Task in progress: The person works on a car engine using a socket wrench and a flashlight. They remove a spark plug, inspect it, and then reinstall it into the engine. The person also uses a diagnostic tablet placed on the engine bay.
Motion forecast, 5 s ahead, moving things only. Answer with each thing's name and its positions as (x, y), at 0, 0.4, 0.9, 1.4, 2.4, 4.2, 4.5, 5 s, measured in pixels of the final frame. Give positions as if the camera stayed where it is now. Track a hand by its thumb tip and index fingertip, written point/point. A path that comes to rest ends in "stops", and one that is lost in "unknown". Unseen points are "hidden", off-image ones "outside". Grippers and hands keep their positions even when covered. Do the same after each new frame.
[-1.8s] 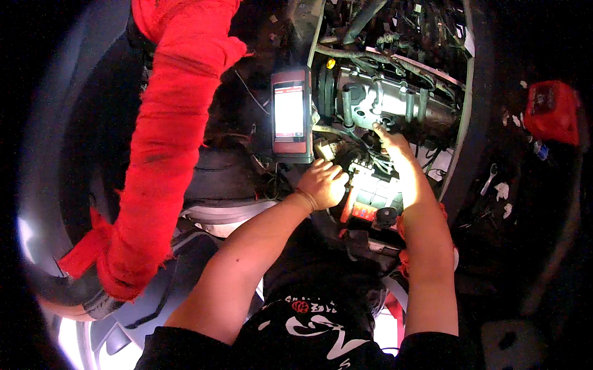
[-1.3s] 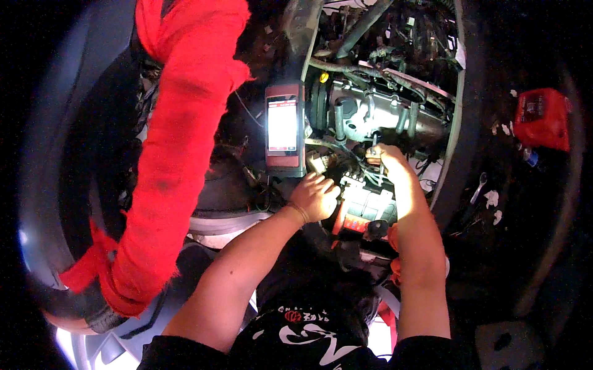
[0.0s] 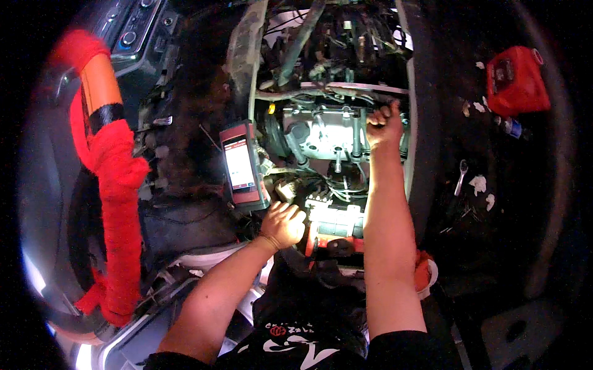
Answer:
red and black work light: (339, 248) (339, 248) (339, 248) (339, 248) (316, 235) (320, 233) (314, 235) (310, 235)
left hand: (299, 222)/(300, 219) (301, 224)/(301, 219) (301, 226)/(302, 218) (298, 226)/(298, 221) (303, 232)/(306, 210) (287, 228)/(295, 208) (294, 232)/(301, 209) (298, 229)/(303, 210)
right hand: (398, 103)/(389, 106) (394, 90)/(384, 96) (334, 158)/(343, 157) (324, 155)/(341, 152) (350, 157)/(351, 156) (331, 165)/(328, 172) (334, 165)/(336, 172) (334, 164)/(342, 175)

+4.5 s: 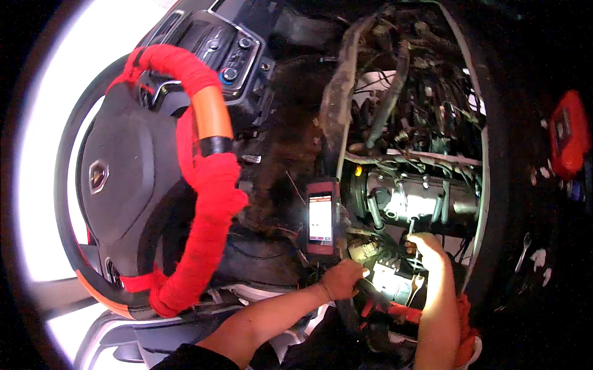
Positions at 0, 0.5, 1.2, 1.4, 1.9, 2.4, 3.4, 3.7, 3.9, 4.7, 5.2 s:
metal socket wrench: (411, 229) (415, 227) (415, 227) (416, 227) (414, 225) (417, 227) (416, 232) (418, 230) (419, 233) (423, 261) (295, 276)
left hand: (355, 291)/(368, 270) (360, 289)/(369, 272) (359, 287)/(367, 271) (362, 286)/(369, 270) (366, 285)/(370, 271) (360, 288)/(369, 273) (361, 287)/(370, 271) (362, 285)/(371, 271) (364, 285)/(372, 272) (368, 279)/(374, 265) (302, 282)/(301, 281)
right hand: (408, 233)/(408, 240) (408, 232)/(414, 244) (407, 229)/(412, 242) (412, 229)/(411, 237) (410, 230)/(419, 240) (415, 225)/(413, 232) (411, 244)/(419, 250) (413, 250)/(424, 244) (418, 251)/(425, 240) (421, 286)/(428, 269) (316, 303)/(324, 298)

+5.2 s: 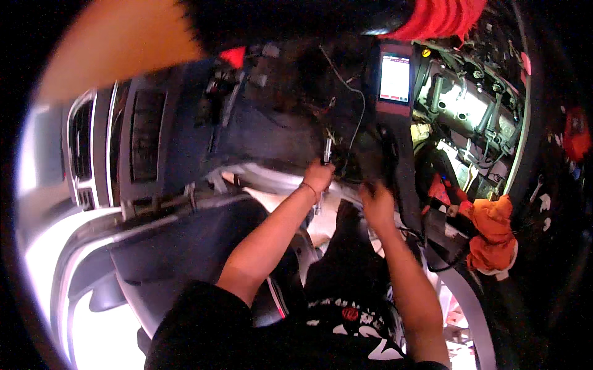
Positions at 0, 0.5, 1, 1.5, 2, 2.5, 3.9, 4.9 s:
flexible magnetic pickup tool: (359, 116) (339, 84) (424, 167) (485, 180) (477, 154) (481, 167) (488, 193) (478, 166)
left hand: (335, 163)/(333, 162) (313, 88)/(309, 89) (380, 81)/(389, 85) (459, 142)/(456, 145) (459, 125)/(458, 129) (456, 120)/(456, 128) (460, 121)/(462, 126) (464, 121)/(462, 126)
right hand: (358, 187)/(363, 182) (337, 107)/(346, 110) (422, 214)/(420, 199) (492, 191)/(492, 178) (478, 157)/(480, 149) (486, 177)/(487, 166) (490, 193)/(486, 185) (477, 169)/(470, 172)

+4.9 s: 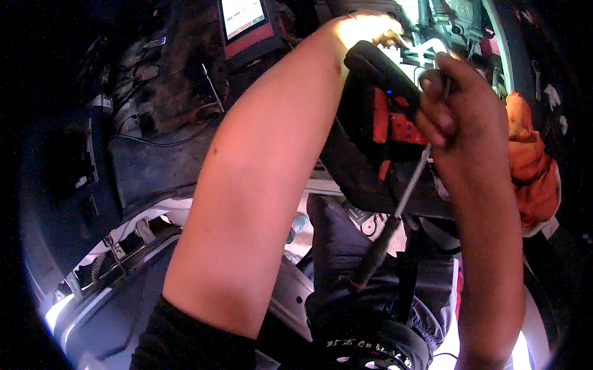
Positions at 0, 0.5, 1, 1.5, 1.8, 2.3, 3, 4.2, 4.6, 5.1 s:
flexible magnetic pickup tool: (447, 69) (482, 90) (495, 112) (508, 137) (503, 129) (542, 149) (522, 122) (474, 104) (475, 116) (471, 113)
left hand: (401, 29)/(403, 37) (393, 27)/(399, 36) (395, 31)/(403, 42) (386, 29)/(395, 29) (387, 29)/(391, 35) (385, 25)/(385, 22) (383, 30)/(379, 30) (394, 31)/(393, 36) (394, 28)/(393, 33) (391, 28)/(394, 37)
right hand: (445, 57)/(433, 66) (492, 103)/(485, 122) (512, 138)/(489, 108) (537, 168)/(510, 133) (537, 156)/(508, 123) (560, 202)/(536, 163) (548, 162)/(510, 140) (500, 102)/(469, 92) (511, 121)/(481, 106) (503, 114)/(475, 103)

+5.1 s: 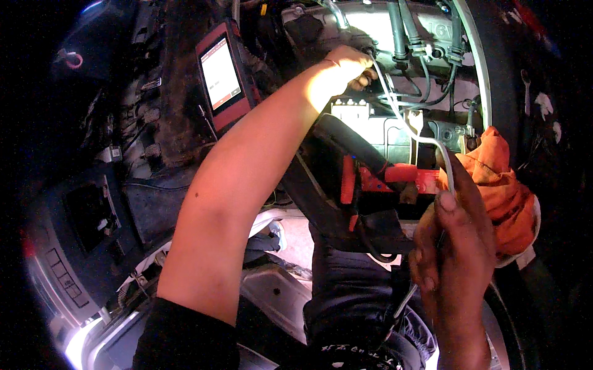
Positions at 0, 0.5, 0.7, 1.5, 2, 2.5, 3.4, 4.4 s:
flexible magnetic pickup tool: (444, 153) (439, 150) (444, 162) (452, 200) hidden hidden outside outside
right hand: (450, 189)/(437, 160) (444, 184)/(432, 155) (449, 199)/(437, 166) (465, 263)/(441, 224) unknown

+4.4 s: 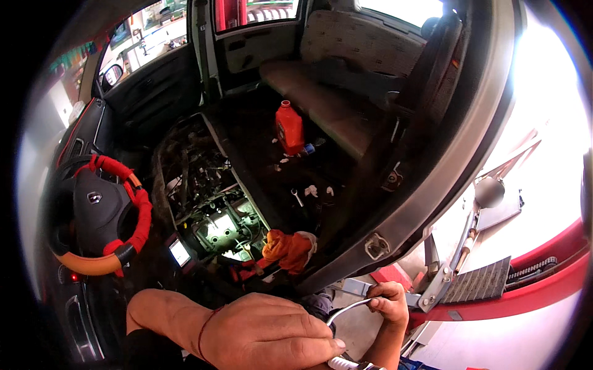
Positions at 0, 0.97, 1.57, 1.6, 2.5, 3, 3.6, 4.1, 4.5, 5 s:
flexible magnetic pickup tool: (350, 306) (298, 200) (256, 170) (252, 172) (247, 203) (260, 218) (286, 227) (255, 244) (232, 275) (181, 308)
spark plug: (357, 365) (198, 209) (156, 240) (156, 242) (211, 320) (171, 289) (166, 282) hidden hidden hidden
left hand: (322, 365)/(346, 340) (185, 252)/(217, 268) (152, 270)/(182, 277) (151, 273)/(181, 279) (216, 325)/(222, 327) (174, 293)/(174, 298) (171, 289)/(167, 292) (176, 295)/(170, 297) (214, 265)/(223, 265) (179, 307)/(186, 305)
right hand: (371, 304)/(369, 302) (341, 252)/(334, 254) (287, 179)/(277, 193) (283, 181)/(274, 195) (266, 203)/(258, 213) (277, 220)/(270, 227) (303, 234)/(300, 234) (271, 244)/(265, 250) (245, 274)/(246, 285) (238, 225)/(245, 221)

